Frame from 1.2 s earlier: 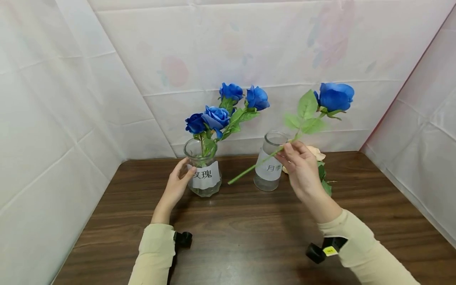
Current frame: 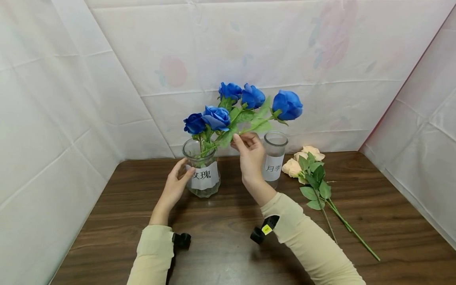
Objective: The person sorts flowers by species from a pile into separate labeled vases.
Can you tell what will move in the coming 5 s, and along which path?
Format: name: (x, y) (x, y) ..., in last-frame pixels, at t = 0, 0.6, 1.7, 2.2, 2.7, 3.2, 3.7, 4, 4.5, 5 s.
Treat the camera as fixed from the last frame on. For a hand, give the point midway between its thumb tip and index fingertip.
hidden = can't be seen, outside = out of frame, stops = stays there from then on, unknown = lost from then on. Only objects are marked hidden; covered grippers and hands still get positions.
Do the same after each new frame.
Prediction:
blue rose: (249, 131) (228, 131) (229, 141) stops
left hand: (183, 163) (184, 163) (183, 163) (174, 157) (189, 168) (241, 171) (255, 149) (263, 146) stops
right hand: (230, 136) (207, 144) (213, 151) (243, 161) (286, 172) (322, 185) (335, 193) (328, 199) (319, 208) (314, 207)

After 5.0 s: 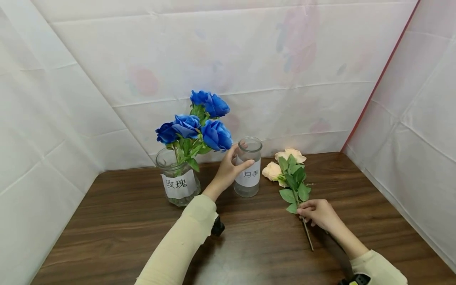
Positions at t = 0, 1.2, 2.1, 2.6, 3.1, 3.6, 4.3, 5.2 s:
small peach rosebud with brown stem: (294, 190) (331, 121) (284, 115) (275, 120) (254, 131) stops
peach rose with long green stem: (300, 200) (300, 200) (300, 200) (300, 200) (300, 200) (300, 200) (300, 200) (310, 194)
right hand: (293, 211) (292, 138) (260, 129) (255, 135) (269, 149) (295, 174) (304, 205) (311, 202)

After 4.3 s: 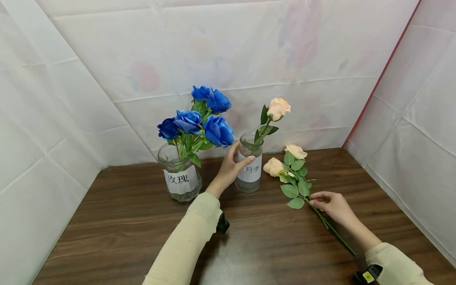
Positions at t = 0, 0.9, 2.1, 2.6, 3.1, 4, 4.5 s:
peach rose with long green stem: (302, 196) (311, 190) (341, 120) (333, 115) (323, 112) (277, 119) (272, 120)
right hand: (305, 201) (312, 199) (312, 130) (301, 121) (293, 120) (259, 135) (270, 144)

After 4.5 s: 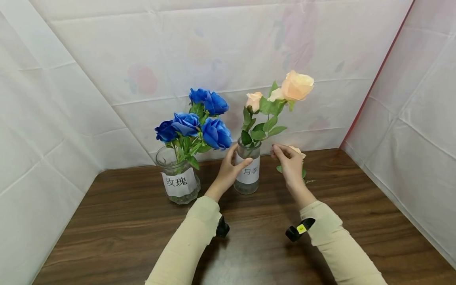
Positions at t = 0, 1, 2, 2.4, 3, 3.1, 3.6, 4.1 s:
peach rose with shorter green stem: (303, 172) (303, 172) (300, 172) (301, 149) (315, 109) (313, 106) (285, 113) (279, 115)
right hand: (268, 146) (300, 187) (299, 186) (294, 166) (290, 124) (287, 122) (263, 132) (259, 134)

